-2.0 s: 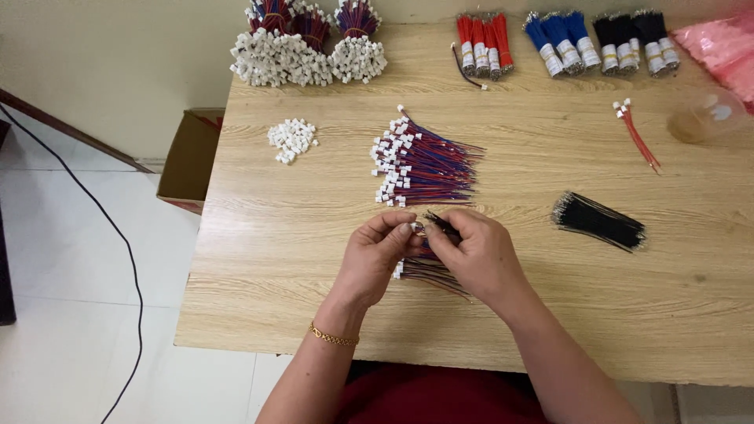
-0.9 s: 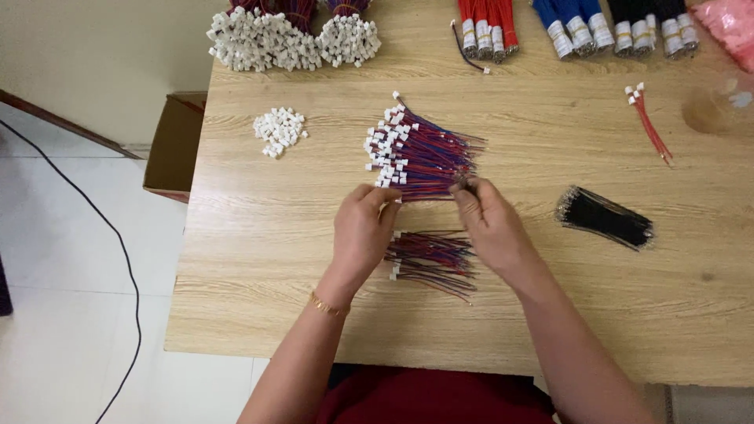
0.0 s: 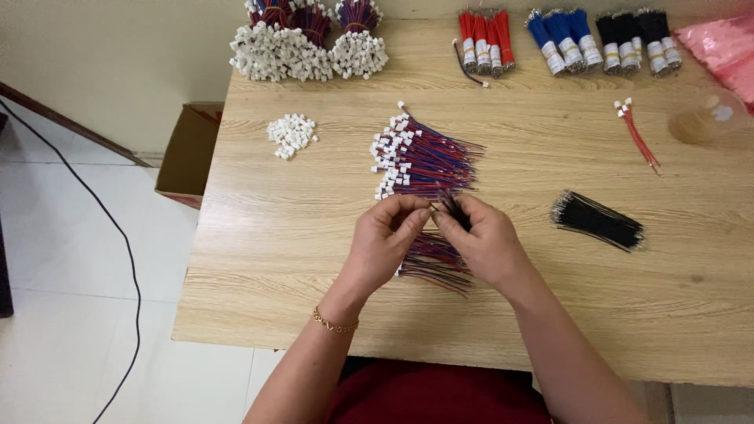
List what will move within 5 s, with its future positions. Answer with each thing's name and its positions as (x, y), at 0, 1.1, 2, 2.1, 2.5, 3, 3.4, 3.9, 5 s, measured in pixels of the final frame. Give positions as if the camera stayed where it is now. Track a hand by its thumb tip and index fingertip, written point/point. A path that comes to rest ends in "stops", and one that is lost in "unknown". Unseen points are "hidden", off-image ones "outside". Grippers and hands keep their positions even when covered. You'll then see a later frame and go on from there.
small bunch of black wires: (456, 213) (449, 219) (468, 188) (458, 193) (452, 197) (535, 202) (489, 183) (447, 217) (453, 218)
red and blue wires with white connector: (434, 208) (426, 229) hidden hidden hidden hidden hidden hidden hidden
red and blue wires with white connector: hidden hidden (428, 198) (427, 197) (425, 201) (431, 212) (441, 202) (425, 217) (426, 226)
left hand: (426, 212)/(428, 206) (413, 210)/(420, 210) (402, 205)/(398, 202) (401, 203)/(399, 199) (405, 201)/(400, 200) (405, 210)/(401, 199) (409, 202)/(417, 191) (418, 210)/(422, 205) (409, 214)/(415, 206)
right hand: (438, 217)/(438, 215) (432, 221)/(438, 217) (462, 193)/(457, 206) (454, 197)/(450, 204) (450, 206)/(442, 212) (525, 203)/(517, 198) (482, 192)/(467, 192) (439, 215)/(428, 218) (435, 215)/(439, 211)

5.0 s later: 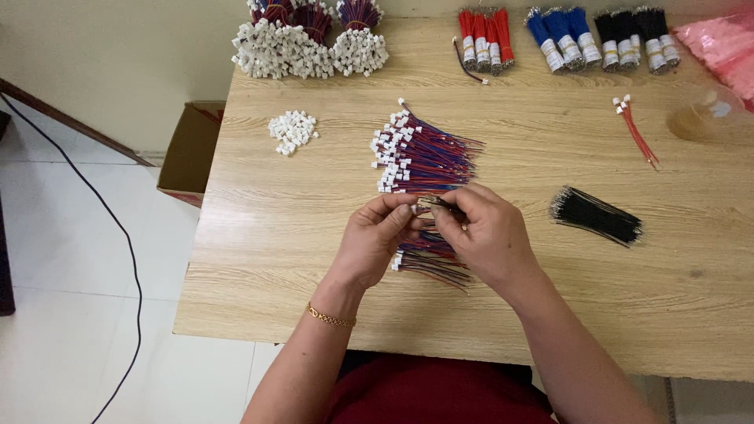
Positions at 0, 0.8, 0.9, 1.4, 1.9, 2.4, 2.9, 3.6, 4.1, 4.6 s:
small bunch of black wires: (451, 211) (451, 211) (450, 212) (468, 191) (465, 191) (457, 203) (455, 207) (452, 209) (444, 207) (444, 204)
red and blue wires with white connector: hidden hidden hidden hidden (425, 196) (422, 199) (426, 214) stops
left hand: (408, 209)/(414, 201) (411, 211)/(417, 206) (412, 212)/(417, 205) (399, 223)/(402, 217) (401, 199)/(397, 191) (408, 204)/(410, 194) (417, 213)/(418, 208) (410, 215)/(413, 200) stops
right hand: (433, 208)/(437, 204) (434, 211)/(442, 204) (433, 213)/(439, 207) (458, 191)/(447, 202) (449, 189)/(449, 197) (435, 205)/(437, 202) (432, 213)/(433, 210) (432, 214)/(436, 210) (427, 213)/(436, 206) (431, 208)/(438, 201)

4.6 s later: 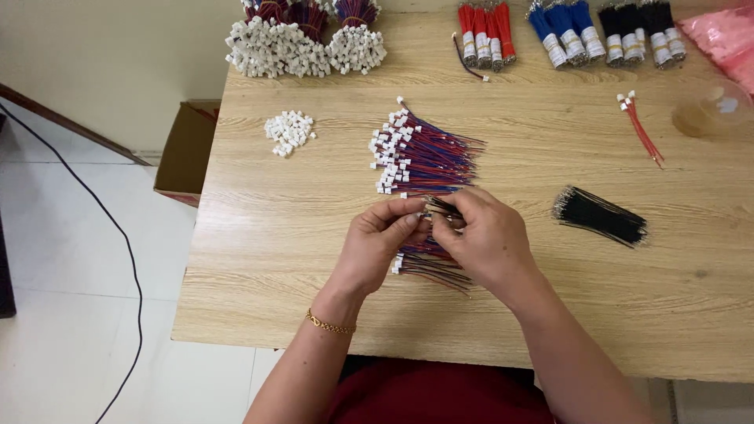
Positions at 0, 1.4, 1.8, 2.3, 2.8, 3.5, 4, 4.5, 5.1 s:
small bunch of black wires: (445, 208) (453, 219) (455, 240) (506, 220) (458, 221) (439, 211) (421, 211) (437, 200) (438, 200)
red and blue wires with white connector: (426, 223) (430, 227) (435, 255) (439, 233) hidden hidden hidden hidden hidden
red and blue wires with white connector: hidden hidden hidden hidden (429, 198) (409, 202) (398, 214) (411, 204) (420, 210)
left hand: (414, 217)/(419, 205) (417, 223)/(420, 213) (428, 244)/(430, 235) (408, 241)/(414, 235) (405, 203)/(398, 197) (393, 209)/(399, 201) (389, 212)/(392, 201) (400, 208)/(402, 196) (404, 201)/(410, 193)
right hand: (432, 214)/(439, 206) (431, 221)/(437, 216) (441, 247)/(445, 242) (493, 221)/(480, 227) (449, 228)/(447, 228) (425, 219)/(421, 209) (405, 218)/(404, 209) (420, 205)/(426, 199) (424, 202)/(430, 201)

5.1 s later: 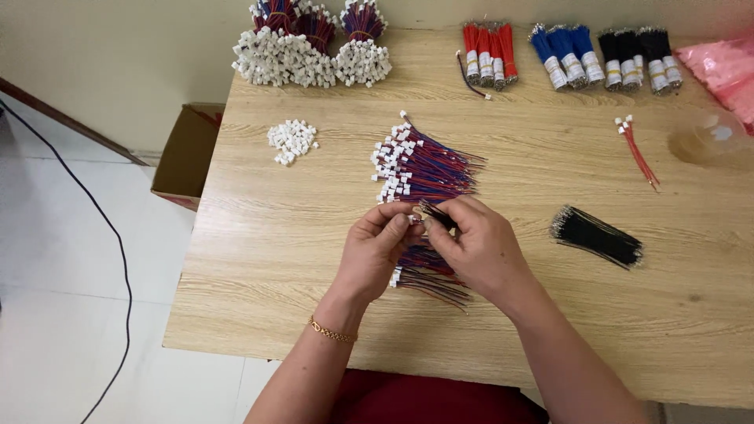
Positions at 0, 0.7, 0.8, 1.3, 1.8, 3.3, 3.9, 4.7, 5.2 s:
small bunch of black wires: (439, 217) (435, 233) (431, 234) (478, 192) (453, 217) (454, 233) (453, 234) (434, 243) (465, 206)
red and blue wires with white connector: (421, 225) (416, 243) (414, 246) (426, 234) hidden hidden hidden hidden hidden
red and blue wires with white connector: hidden hidden hidden (421, 206) (414, 206) (425, 238) (426, 240) (414, 252) (422, 236)
left hand: (404, 216)/(410, 207) (410, 232)/(409, 219) (408, 238)/(407, 224) (385, 210)/(380, 202) (386, 206)/(385, 200) (409, 233)/(411, 222) (410, 236)/(410, 221) (407, 245)/(405, 232) (381, 217)/(383, 208)
right hand: (425, 218)/(431, 217) (420, 233)/(427, 233) (418, 239)/(427, 237) (473, 198)/(459, 204) (438, 218)/(435, 213) (433, 238)/(433, 231) (432, 238)/(435, 236) (420, 250)/(426, 244) (458, 210)/(444, 212)

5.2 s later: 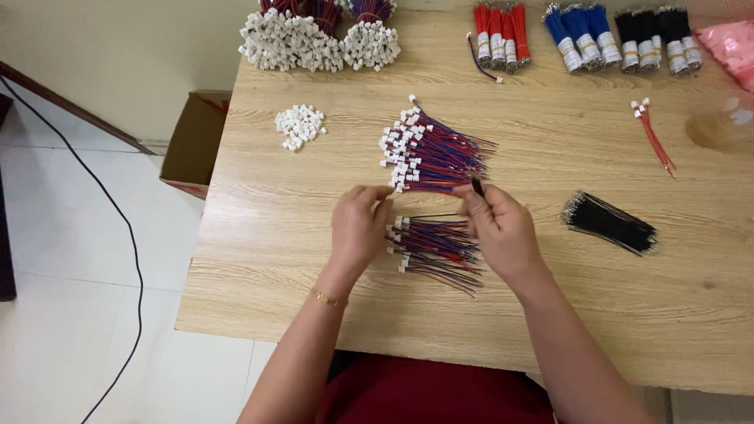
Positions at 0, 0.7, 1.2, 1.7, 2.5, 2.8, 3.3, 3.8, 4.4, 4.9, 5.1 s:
small bunch of black wires: (477, 188) (454, 198) (460, 217) (459, 216) (448, 213) (450, 210) (443, 210) (489, 180) (468, 188) (460, 189) (462, 192)
red and blue wires with white connector: (426, 190) (427, 186) (434, 213) (428, 217) (427, 219) (428, 219) (426, 224) (439, 218) hidden hidden hidden
left hand: (391, 202)/(392, 192) (403, 181)/(404, 177) (431, 210)/(430, 203) (412, 211)/(416, 199) (413, 214)/(416, 201) (415, 213)/(418, 201) (419, 212)/(422, 202) (407, 219)/(409, 209) (422, 184)/(420, 172) stops
right hand: (470, 192)/(455, 195) (449, 203)/(444, 204) (439, 216)/(440, 210) (438, 216)/(443, 210) (434, 214)/(439, 211) (436, 211)/(441, 208) (432, 214)/(439, 208) (477, 183)/(464, 191) (464, 193)/(462, 198) stops

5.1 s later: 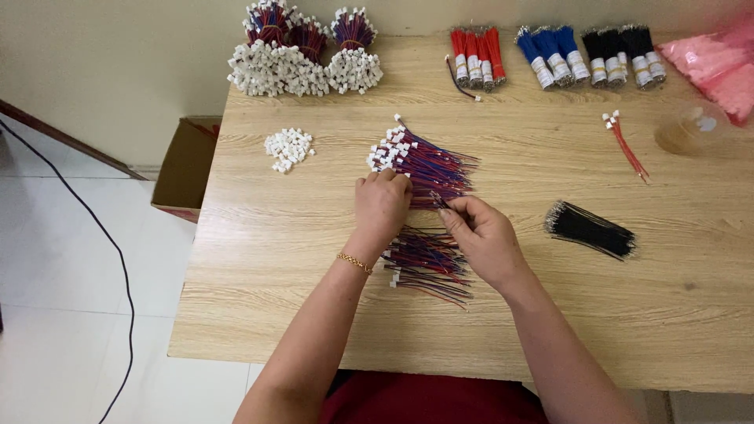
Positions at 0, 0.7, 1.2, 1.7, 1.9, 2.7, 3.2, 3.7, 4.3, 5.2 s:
small bunch of black wires: (445, 205) (445, 221) (445, 225) (444, 226) (442, 224) (438, 219) (433, 227) (463, 185) (446, 198) (457, 217)
red and blue wires with white connector: (426, 194) (424, 220) (417, 230) (420, 232) (420, 233) (418, 230) (414, 244) hidden hidden hidden
red and blue wires with white connector: hidden hidden hidden hidden hidden hidden hidden hidden (423, 192) (435, 209)
left hand: (410, 193)/(407, 191) (414, 219)/(418, 213) (400, 218)/(410, 214) (400, 217)/(411, 213) (402, 217)/(413, 213) (406, 219)/(415, 213) (410, 231)/(416, 226) (406, 182)/(402, 172) (408, 181)/(402, 174) (423, 206)/(425, 198)
right hand: (445, 210)/(442, 213) (431, 227)/(429, 220) (427, 227)/(429, 221) (424, 229)/(430, 227) (427, 228)/(430, 227) (426, 225)/(429, 222) (422, 233)/(424, 229) (461, 190)/(455, 198) (442, 201)/(439, 204) (445, 217)/(443, 210)

